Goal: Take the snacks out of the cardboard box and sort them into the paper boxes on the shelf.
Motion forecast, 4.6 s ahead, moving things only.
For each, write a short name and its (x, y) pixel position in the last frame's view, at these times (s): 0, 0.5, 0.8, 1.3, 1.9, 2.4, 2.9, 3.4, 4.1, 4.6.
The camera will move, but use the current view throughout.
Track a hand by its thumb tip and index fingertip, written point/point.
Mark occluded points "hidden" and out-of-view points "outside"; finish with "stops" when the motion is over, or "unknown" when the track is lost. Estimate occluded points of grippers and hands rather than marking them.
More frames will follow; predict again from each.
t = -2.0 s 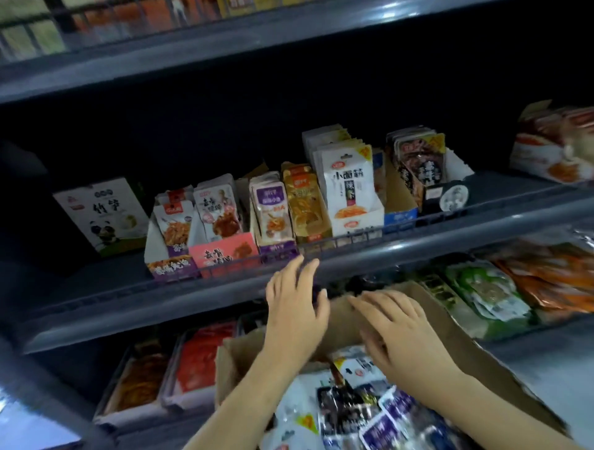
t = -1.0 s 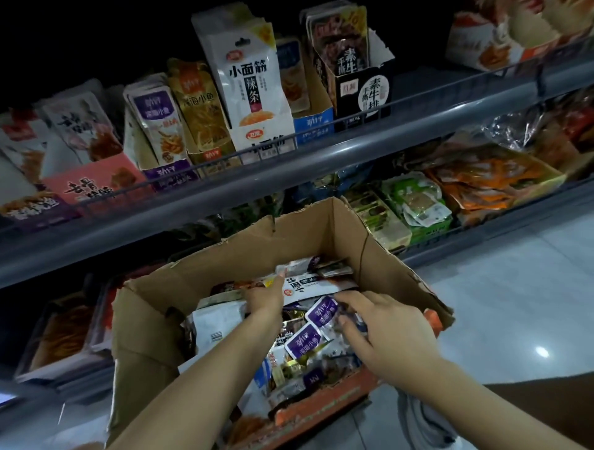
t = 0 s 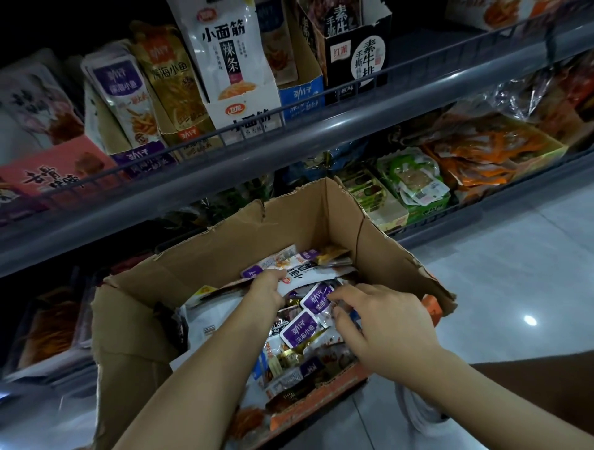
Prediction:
white spicy gluten strip packet: (309, 276) (292, 280) (244, 308) (237, 296) (212, 268) (212, 278) (209, 272) (212, 296) (208, 301) (206, 299)
pair of purple and white fish snack packets: (277, 264) (299, 240) (275, 267) (275, 251) (294, 233) (292, 244) (296, 219) (258, 244) (254, 243) (245, 273)
open cardboard box of snacks: (269, 315) (268, 327) (265, 338) stops
left hand: (288, 276)/(289, 279) (282, 251)/(282, 240) (249, 272)/(254, 259) (209, 261)/(231, 240) (203, 265)/(212, 249) (210, 256)/(223, 244) (208, 253)/(222, 240) (220, 255)/(236, 244) (223, 265)/(227, 255) (223, 270)/(237, 249)
right hand: (335, 306)/(329, 303) (318, 294)/(308, 263) (294, 289)/(310, 223) (262, 283)/(265, 264) (279, 253)/(275, 246) (275, 256)/(274, 249) (286, 233)/(286, 234) (254, 253)/(249, 250) (252, 252)/(246, 243) (250, 284)/(243, 225)

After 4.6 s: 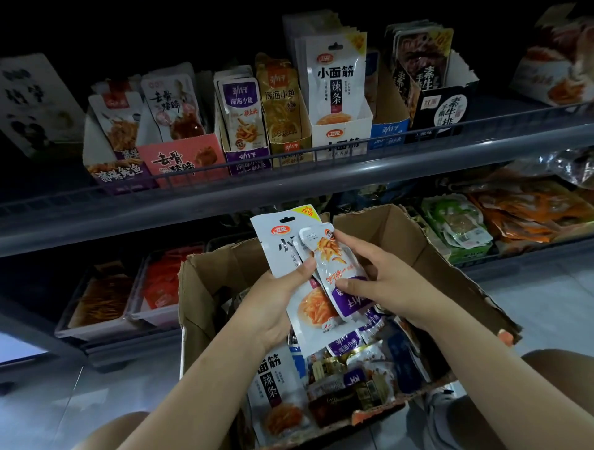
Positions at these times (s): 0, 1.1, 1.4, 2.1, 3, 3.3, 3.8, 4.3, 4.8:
white spicy gluten strip packet: (304, 283) (305, 279) (315, 278) (313, 270) (210, 185) (203, 181) (204, 179) (232, 180) (346, 43)
pair of purple and white fish snack packets: (336, 269) (331, 260) (336, 258) (339, 254) (257, 82) (248, 115) (246, 116) (242, 112) (242, 112)
left hand: (319, 262)/(323, 249) (312, 259)/(309, 250) (323, 271)/(317, 254) (320, 263)/(314, 248) (214, 184)/(208, 171) (208, 178)/(201, 166) (208, 179)/(201, 168) (228, 177)/(231, 169) (291, 135)/(296, 115)
right hand: (334, 281)/(332, 229) (336, 269)/(347, 256) (347, 255)/(343, 253) (341, 248)/(343, 236) (252, 73)/(262, 52) (238, 109)/(233, 80) (239, 108)/(225, 66) (258, 172)/(260, 168) (377, 48)/(376, 47)

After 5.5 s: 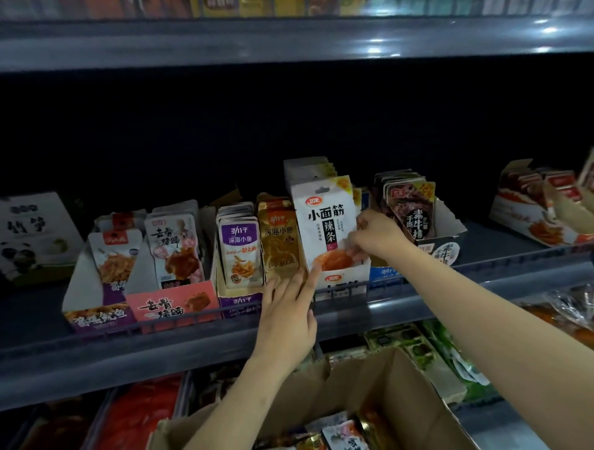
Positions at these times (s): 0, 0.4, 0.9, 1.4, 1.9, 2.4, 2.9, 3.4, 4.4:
stack of black vegetarian steak packets: hidden hidden hidden hidden hidden outside (369, 416) (360, 403) (389, 432)
purple and white fish snack packet: outside outside outside outside outside outside outside (287, 433) outside
open cardboard box of snacks: (316, 418) (316, 418) (316, 418) outside outside outside stops
left hand: (312, 300)/(313, 253) (310, 300)/(314, 253) (330, 448)/(329, 410) outside outside outside outside outside/(306, 446) outside
right hand: (349, 241)/(351, 228) (331, 246)/(369, 215) outside outside outside outside outside/(402, 397) outside/(353, 439) (376, 416)/(360, 417)

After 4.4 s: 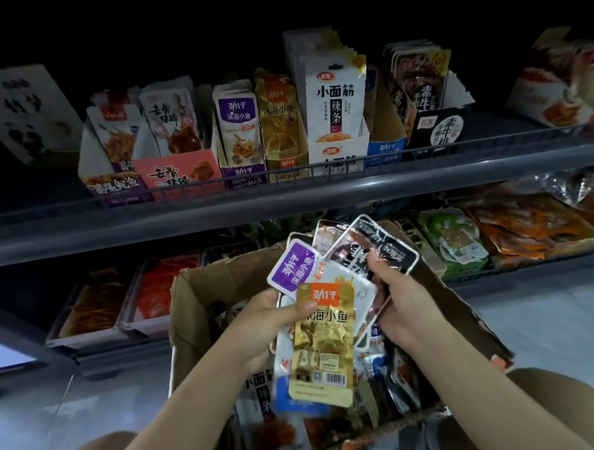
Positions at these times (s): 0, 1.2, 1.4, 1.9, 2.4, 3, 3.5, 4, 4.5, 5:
gold fish snack packet: (323, 343) (335, 347) (320, 340) (307, 320) (293, 290) (264, 297) (261, 314) (248, 312) (254, 312) (244, 325)
stack of black vegetarian steak packets: (369, 264) (372, 246) (368, 254) (382, 258) (372, 268) (376, 278) (357, 294) (355, 289) (320, 310) (305, 309)
blue and white fish snack packet: (292, 380) hidden hidden (316, 374) stops
left hand: (317, 309)/(316, 295) (338, 311)/(337, 300) (323, 303)/(324, 292) (294, 292)/(304, 299) (297, 273)/(302, 273) (264, 275)/(279, 265) (312, 297)/(293, 273) (290, 297)/(285, 288) (301, 301)/(293, 289) (281, 292)/(298, 300)
right hand: (360, 255)/(347, 259) (375, 239)/(374, 233) (373, 241)/(375, 236) (394, 237)/(393, 233) (378, 244)/(373, 241) (383, 250)/(369, 249) (369, 263)/(361, 263) (404, 235)/(392, 242) (408, 226)/(385, 234) (337, 373)/(297, 294)

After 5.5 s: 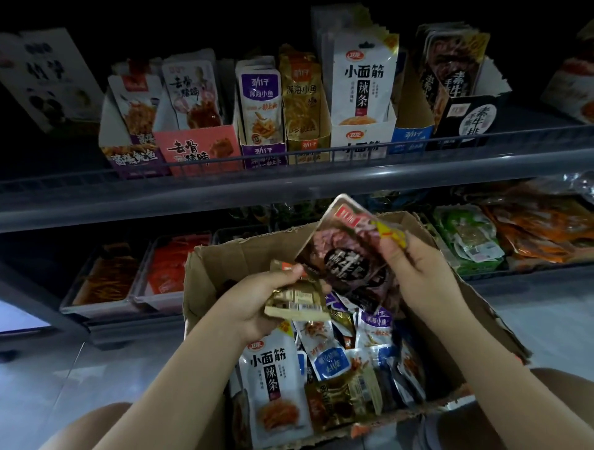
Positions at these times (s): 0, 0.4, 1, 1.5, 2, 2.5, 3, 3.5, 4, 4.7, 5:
gold fish snack packet: (297, 295) (282, 289) (314, 283) (330, 276) (398, 214) (431, 132) (418, 123) (417, 125) (412, 114) (390, 136) (364, 110)
stack of black vegetarian steak packets: (353, 255) (354, 294) (361, 268) (383, 260) (453, 210) (517, 18) (455, 76) (454, 81) (464, 69) stops
left hand: (306, 270)/(318, 276) (294, 249)/(303, 260) (338, 251)/(341, 254) (363, 267)/(356, 251) (427, 202)/(421, 198) (439, 112)/(429, 110) (419, 109)/(418, 103) (417, 113)/(415, 107) (411, 96)/(411, 94) (386, 115)/(361, 91) (382, 100)/(371, 103)
right hand: (382, 237)/(367, 240) (380, 247)/(372, 256) (364, 247)/(373, 233) (383, 246)/(399, 217) (469, 186)/(489, 170) (522, 9)/outside (462, 76)/(465, 49) (460, 89)/(485, 16) (469, 73)/(493, 20) (414, 129)/(409, 120) (382, 121)/(373, 98)

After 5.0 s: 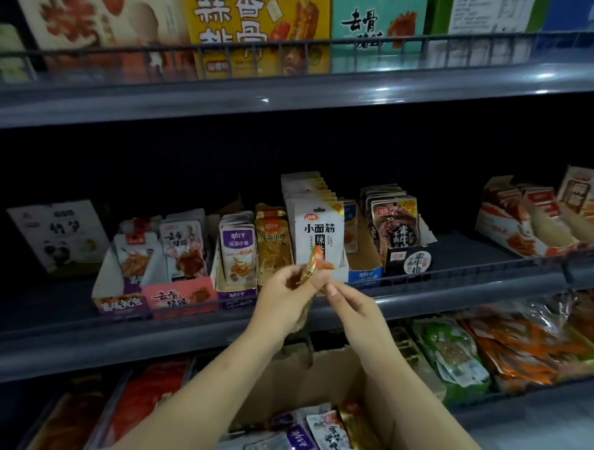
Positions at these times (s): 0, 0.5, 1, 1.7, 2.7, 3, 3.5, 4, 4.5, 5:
gold fish snack packet: (309, 278) (271, 260) (270, 243) (274, 249) stops
open cardboard box of snacks: (302, 413) (302, 413) (302, 413) (302, 413) outside outside outside outside outside outside
left hand: (323, 270)/(318, 266) (275, 256)/(267, 242) (276, 241)/(267, 222) (275, 240)/(270, 209) outside outside outside outside/(291, 437) outside/(301, 444) outside/(292, 442)
right hand: (324, 287)/(314, 273) (291, 292)/(285, 249) (295, 313)/(289, 277) (300, 317)/(292, 277) outside outside outside outside outside outside

